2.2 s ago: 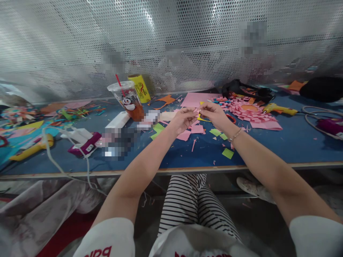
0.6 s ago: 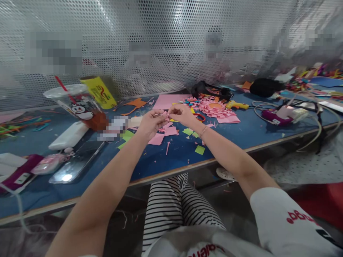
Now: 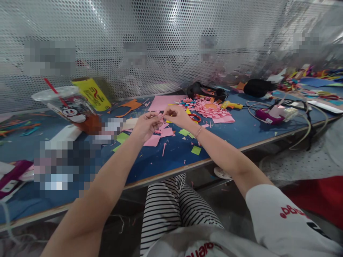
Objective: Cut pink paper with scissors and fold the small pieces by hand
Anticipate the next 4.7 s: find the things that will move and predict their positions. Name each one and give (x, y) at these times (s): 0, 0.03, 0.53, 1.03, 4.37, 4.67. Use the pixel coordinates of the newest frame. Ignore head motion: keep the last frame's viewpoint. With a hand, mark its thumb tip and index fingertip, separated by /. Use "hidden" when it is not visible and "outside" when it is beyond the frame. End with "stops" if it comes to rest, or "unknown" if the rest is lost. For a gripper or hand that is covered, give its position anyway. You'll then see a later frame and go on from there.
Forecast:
small folded pink paper piece: (162, 115) (163, 115) (163, 116) (163, 117) (156, 111) (158, 112)
left hand: (163, 117)/(160, 116) (163, 117)/(160, 116) (164, 117)/(160, 116) (162, 117)/(160, 117) (154, 114)/(151, 114) (157, 115)/(153, 114)

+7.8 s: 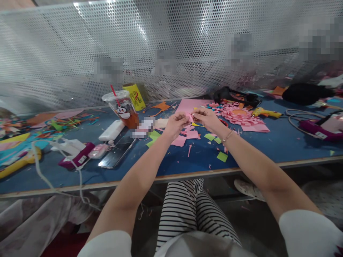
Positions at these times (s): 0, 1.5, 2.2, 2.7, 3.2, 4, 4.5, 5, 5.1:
right hand: (193, 116)/(192, 114) (194, 120)/(193, 119) (192, 120)/(192, 120) (192, 120)/(192, 121) (193, 119)/(190, 121) (194, 115)/(193, 121) (191, 118)/(195, 125) (192, 115)/(197, 123) (191, 117)/(199, 123)

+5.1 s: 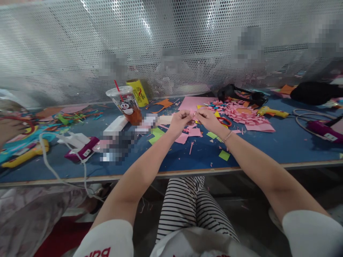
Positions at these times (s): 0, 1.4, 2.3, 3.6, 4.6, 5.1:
right hand: (194, 115)/(201, 121) (195, 116)/(195, 116) (195, 111)/(195, 116) (194, 116)/(195, 117) (192, 118)/(190, 113) (194, 116)/(188, 114)

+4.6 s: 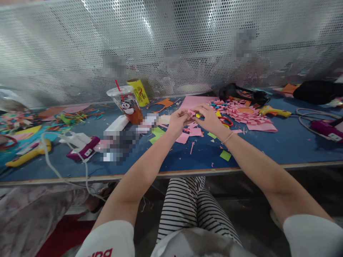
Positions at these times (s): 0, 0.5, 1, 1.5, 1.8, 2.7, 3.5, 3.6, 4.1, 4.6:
right hand: (193, 117)/(191, 113) (195, 115)/(189, 113) (195, 119)/(187, 115) (195, 119)/(187, 117) (196, 109)/(197, 109) (194, 114)/(196, 117) (196, 115)/(192, 115) stops

